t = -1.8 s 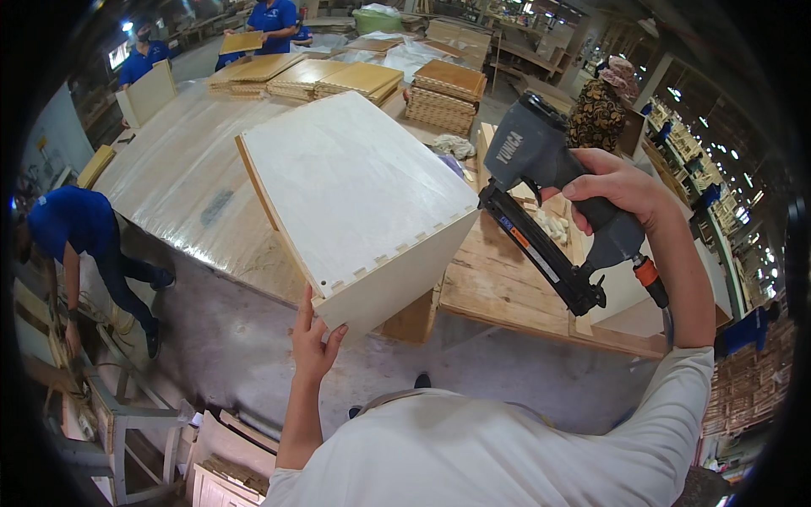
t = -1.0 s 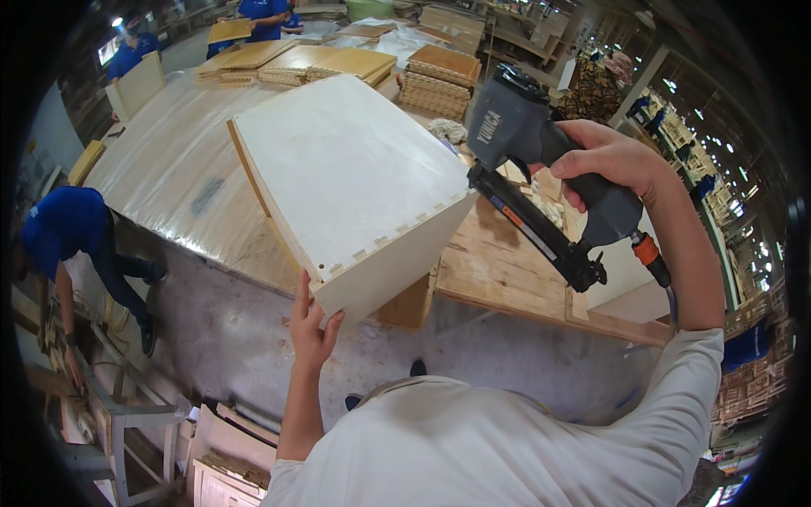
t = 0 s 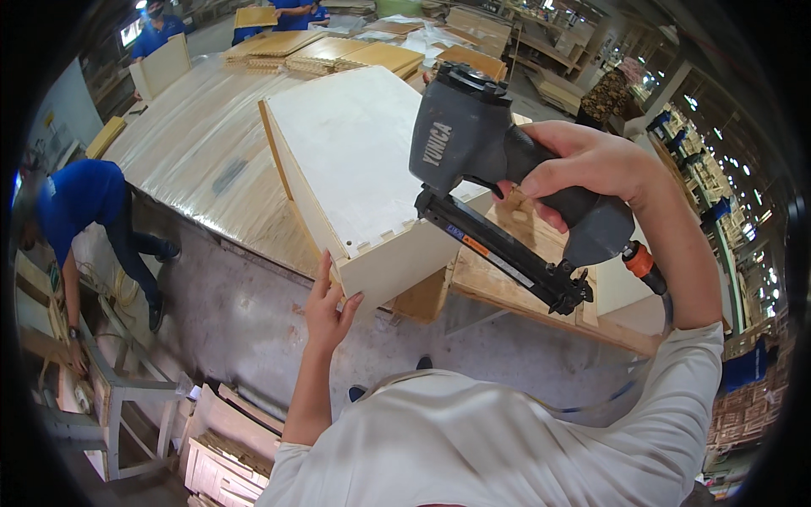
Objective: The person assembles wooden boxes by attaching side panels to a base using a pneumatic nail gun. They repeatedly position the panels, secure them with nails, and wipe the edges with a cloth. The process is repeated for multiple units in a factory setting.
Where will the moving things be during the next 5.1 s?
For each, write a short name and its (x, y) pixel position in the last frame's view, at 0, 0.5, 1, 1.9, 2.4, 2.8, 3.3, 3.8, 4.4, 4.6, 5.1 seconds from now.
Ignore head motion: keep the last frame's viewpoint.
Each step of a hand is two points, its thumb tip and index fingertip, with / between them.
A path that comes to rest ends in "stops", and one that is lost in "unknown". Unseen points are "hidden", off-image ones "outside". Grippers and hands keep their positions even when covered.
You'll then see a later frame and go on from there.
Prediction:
pale wooden drawer box: (373, 185) (373, 185) (373, 185) (357, 184) (325, 141) (358, 153) (404, 158) (413, 161) (406, 164) stops
gray pneumatic nail gun: (504, 181) (449, 188) (482, 185) (531, 258) (485, 143) (546, 195) (575, 188) (583, 176) (577, 177) (578, 175) (557, 164)
left hand: (359, 294)/(354, 276) (362, 295)/(343, 303) (354, 303)/(339, 305) (250, 151)/(257, 149) (219, 176)/(220, 182) (292, 288)/(283, 303) (486, 246)/(487, 231) (350, 260)/(335, 246) (362, 264)/(360, 251) (363, 263)/(361, 249) (368, 259)/(365, 253)
right hand: (528, 197)/(511, 181) (484, 220)/(460, 198) (519, 218)/(505, 198) (535, 283)/(534, 259) (480, 145)/(484, 131) (549, 205)/(549, 190) (587, 196)/(582, 171) (593, 167)/(582, 158) (580, 165)/(574, 161) (580, 166)/(574, 162) (568, 159)/(552, 150)

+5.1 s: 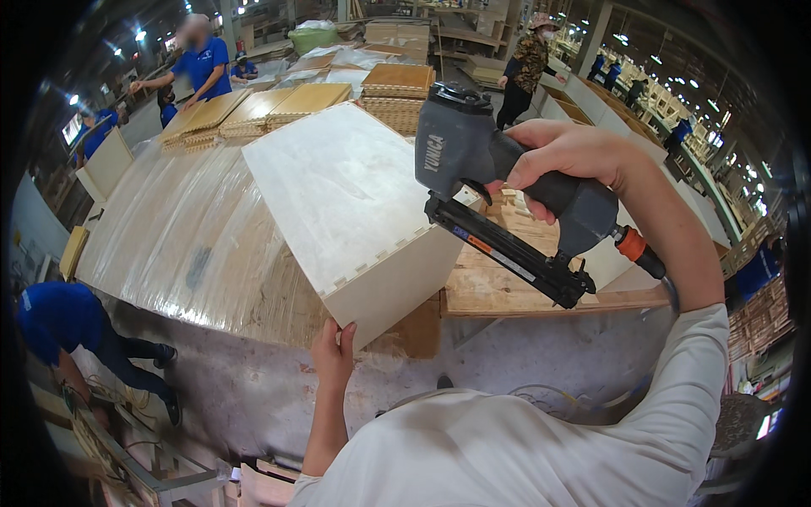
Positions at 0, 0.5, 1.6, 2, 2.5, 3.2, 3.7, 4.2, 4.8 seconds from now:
pale wooden drawer box: (359, 221) (359, 221) (359, 221) (356, 219) (349, 207) (281, 191) (273, 201) (316, 178) (335, 250)
gray pneumatic nail gun: (506, 190) (476, 190) (421, 202) (566, 216) (527, 268) stops
left hand: (351, 323)/(345, 318) (353, 323)/(346, 321) (362, 321)/(356, 318) (349, 333)/(352, 334) (289, 313)/(265, 298) (226, 239)/(230, 230) (307, 293)/(297, 282) (284, 261)/(283, 238) (257, 299)/(273, 279)
right hand: (516, 185)/(497, 173) (497, 189)/(477, 178) (457, 216)/(431, 196) (578, 225)/(572, 212) (523, 267)/(524, 263) (520, 267)/(524, 263) (525, 272)/(529, 269) (522, 268)/(525, 264) (530, 269)/(527, 260)

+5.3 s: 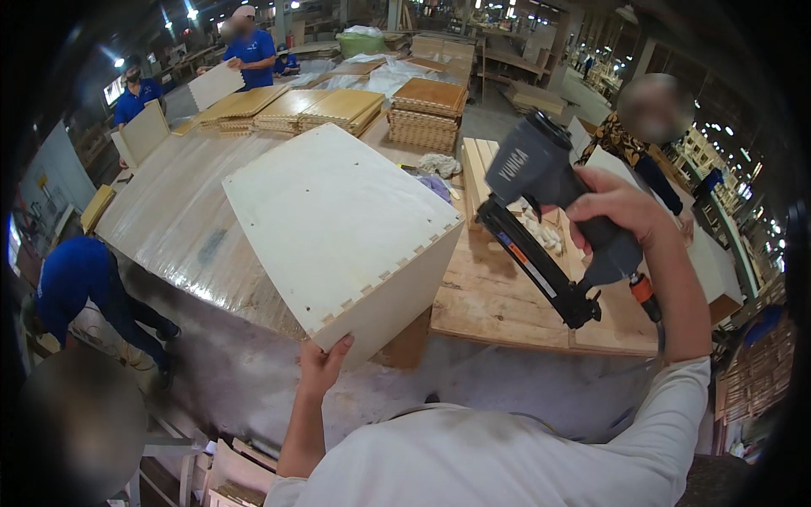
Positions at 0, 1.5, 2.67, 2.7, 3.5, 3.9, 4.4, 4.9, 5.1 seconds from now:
pale wooden drawer box: (342, 237) (329, 239) (329, 239) (329, 239) (328, 238) (262, 236) (299, 228) (294, 228) (312, 225)
gray pneumatic nail gun: (555, 213) (491, 205) (378, 243) (380, 244) (547, 280) (530, 291) (524, 284) (520, 281) (531, 283)
left hand: (349, 338)/(349, 327) (359, 349)/(356, 339) (369, 342)/(362, 341) (371, 343)/(363, 342) (246, 257)/(265, 246) (247, 240)/(239, 231) (382, 188)/(393, 181) (126, 279)/(133, 268) (197, 256)/(212, 244)
right hand: (571, 213)/(553, 198) (503, 207)/(495, 197) (418, 274)/(399, 251) (419, 277)/(401, 253) (545, 282)/(544, 269) (524, 291)/(525, 280) (521, 286)/(524, 276) (513, 281)/(516, 269) (522, 283)/(525, 270)

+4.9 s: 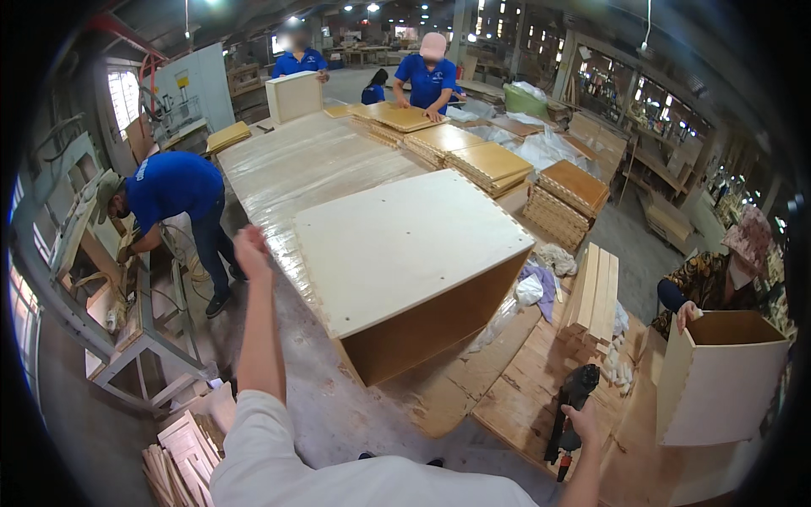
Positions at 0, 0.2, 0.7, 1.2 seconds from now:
pale wooden drawer box: (409, 269) (425, 273) (374, 273) (439, 280)
gray pneumatic nail gun: (572, 411) (579, 418) (571, 412) (629, 358)
left hand: (247, 229)/(257, 223) (317, 243)/(335, 240) (305, 336)/(311, 331) (409, 371)/(402, 365)
right hand: (565, 408)/(575, 399) (571, 414)/(582, 404) (569, 412)/(577, 402) (635, 355)/(635, 340)

